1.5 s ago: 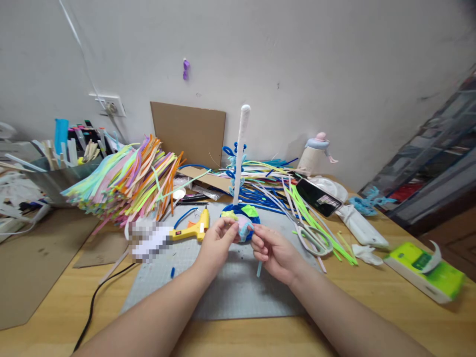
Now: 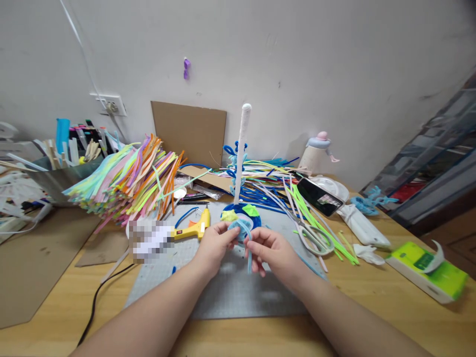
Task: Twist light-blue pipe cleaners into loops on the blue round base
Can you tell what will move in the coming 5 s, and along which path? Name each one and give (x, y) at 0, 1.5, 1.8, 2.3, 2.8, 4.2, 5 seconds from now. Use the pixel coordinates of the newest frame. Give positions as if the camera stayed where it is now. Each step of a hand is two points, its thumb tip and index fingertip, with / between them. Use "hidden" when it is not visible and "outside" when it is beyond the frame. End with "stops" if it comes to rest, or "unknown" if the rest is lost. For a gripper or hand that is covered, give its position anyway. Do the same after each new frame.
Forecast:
light-blue looped pipe cleaner piece: (242, 229) (241, 231) (242, 231) (246, 233) (245, 233) (245, 240) (244, 232)
right hand: (247, 243)/(247, 245) (249, 240)/(247, 239) (251, 236)/(249, 233) (248, 243)/(245, 241) (250, 240)/(247, 240) (247, 245)/(243, 250) (250, 241)/(246, 243)

